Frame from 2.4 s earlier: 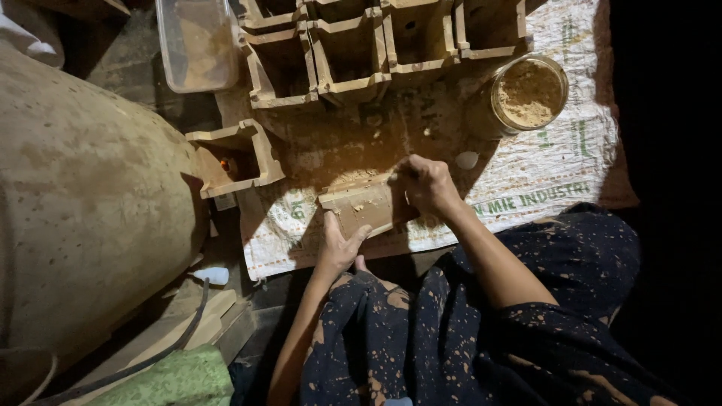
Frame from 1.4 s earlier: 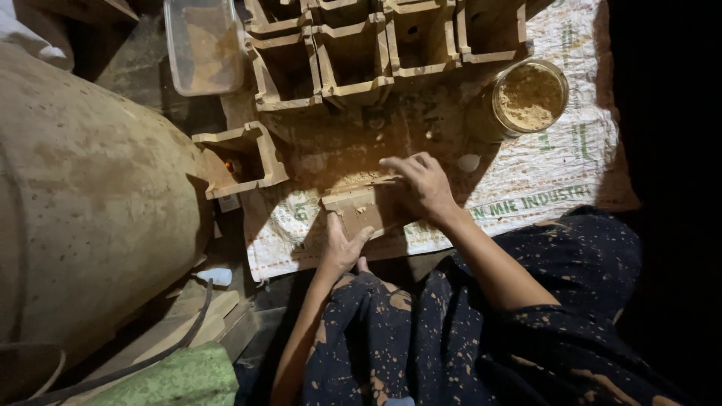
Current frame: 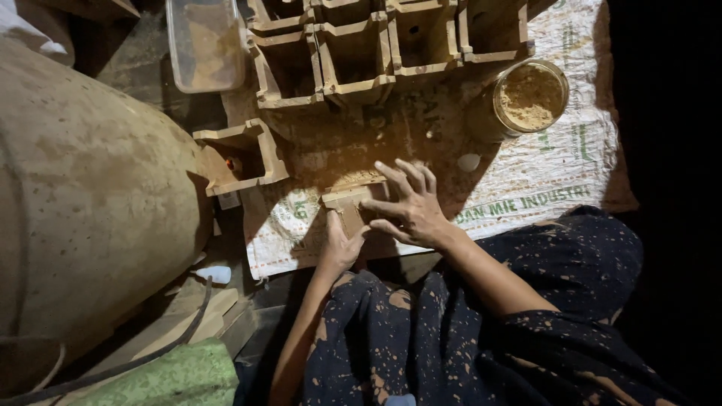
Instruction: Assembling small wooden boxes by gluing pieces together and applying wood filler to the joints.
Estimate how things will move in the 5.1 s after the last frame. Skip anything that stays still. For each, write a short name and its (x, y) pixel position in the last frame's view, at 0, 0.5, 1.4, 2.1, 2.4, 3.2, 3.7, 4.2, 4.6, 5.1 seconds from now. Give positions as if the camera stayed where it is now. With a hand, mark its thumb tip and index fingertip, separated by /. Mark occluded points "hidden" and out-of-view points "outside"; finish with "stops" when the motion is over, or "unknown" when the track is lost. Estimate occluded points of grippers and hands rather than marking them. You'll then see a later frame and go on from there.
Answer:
right hand: (371, 224)/(364, 200) (357, 228)/(350, 206) (522, 91)/(522, 103) (508, 110)/(512, 111) (446, 166)/(443, 162) (377, 193)/(385, 179) (377, 200)/(383, 180) (380, 189)/(383, 180) (376, 192)/(382, 183) (388, 178)/(390, 170)

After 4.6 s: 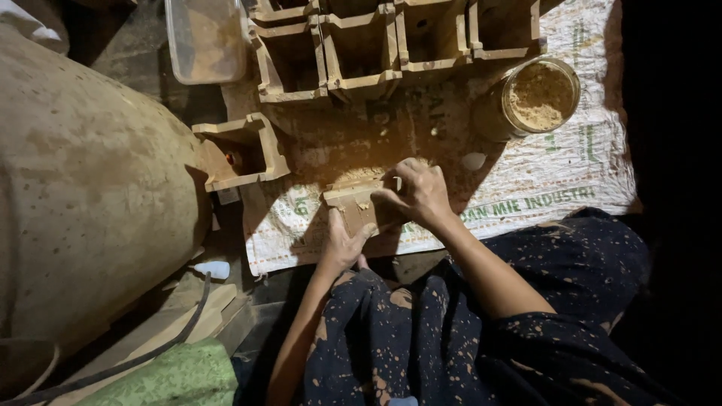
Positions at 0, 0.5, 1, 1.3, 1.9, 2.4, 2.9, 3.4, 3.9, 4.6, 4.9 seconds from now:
small white glue bottle: (473, 161) (473, 161) (473, 161) (473, 161) (406, 216) (417, 235) (409, 233) (406, 234) (407, 235) (408, 229) (381, 227)
left hand: (379, 230)/(355, 222) (373, 227)/(352, 221) (381, 230)/(360, 217) (378, 231)/(356, 212) (383, 232)/(363, 215) (367, 228)/(350, 219) (368, 217)/(355, 214) (377, 235)/(353, 220) (382, 224)/(358, 219) (386, 238)/(365, 225) (387, 244)/(364, 230)
right hand: (380, 189)/(387, 179) (393, 174)/(395, 166) (483, 189)/(503, 167) (477, 173)/(495, 165) (402, 221)/(407, 207) (415, 244)/(416, 227) (420, 246)/(412, 223) (410, 243)/(407, 227) (412, 243)/(409, 226) (404, 236)/(406, 219) (394, 230)/(388, 219)

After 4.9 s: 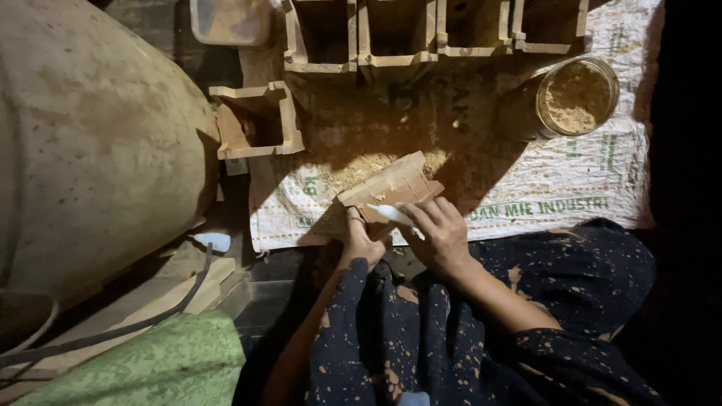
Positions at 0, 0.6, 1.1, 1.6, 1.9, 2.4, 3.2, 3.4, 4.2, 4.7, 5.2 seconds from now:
small white glue bottle: (395, 215) (370, 213) (413, 234) (419, 243) (414, 237) (413, 236) (372, 210) (370, 212) (368, 212) (377, 206) (388, 201)
left hand: (396, 234)/(373, 218) (379, 230)/(367, 210) (373, 226)/(353, 206) (383, 228)/(344, 206) (384, 235)/(349, 210) (393, 228)/(352, 211) (399, 227)/(374, 216) (386, 221)/(363, 205) (386, 223)/(362, 199) (398, 228)/(366, 201) (396, 223)/(371, 208)
right hand: (407, 221)/(403, 208) (388, 222)/(385, 210) (413, 244)/(420, 231) (415, 249)/(417, 234) (407, 244)/(412, 230) (409, 245)/(414, 231) (388, 218)/(388, 206) (385, 217)/(383, 207) (382, 217)/(380, 208) (387, 210)/(390, 203) (396, 208)/(398, 199)

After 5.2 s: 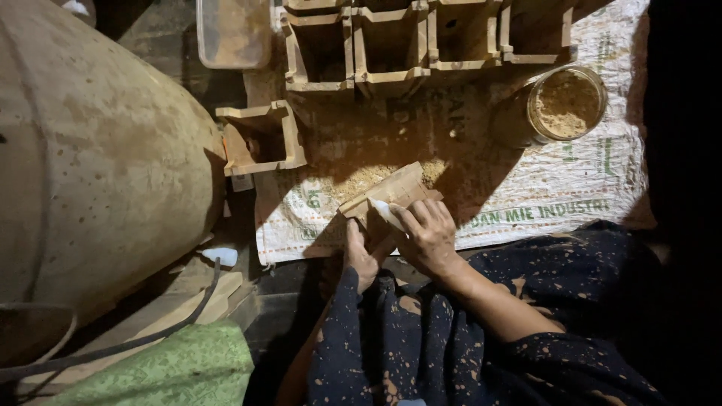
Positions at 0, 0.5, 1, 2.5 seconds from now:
small wooden box: (389, 200) (383, 204) (380, 207) (368, 182)
small white glue bottle: (387, 212) (399, 205) (410, 200) (494, 164)
left hand: (396, 233)/(371, 219) (376, 244)/(350, 222) (384, 242)/(348, 215) (369, 216)/(346, 195)
right hand: (395, 219)/(396, 209) (407, 209)/(411, 204) (416, 205)/(420, 199) (494, 170)/(507, 167)

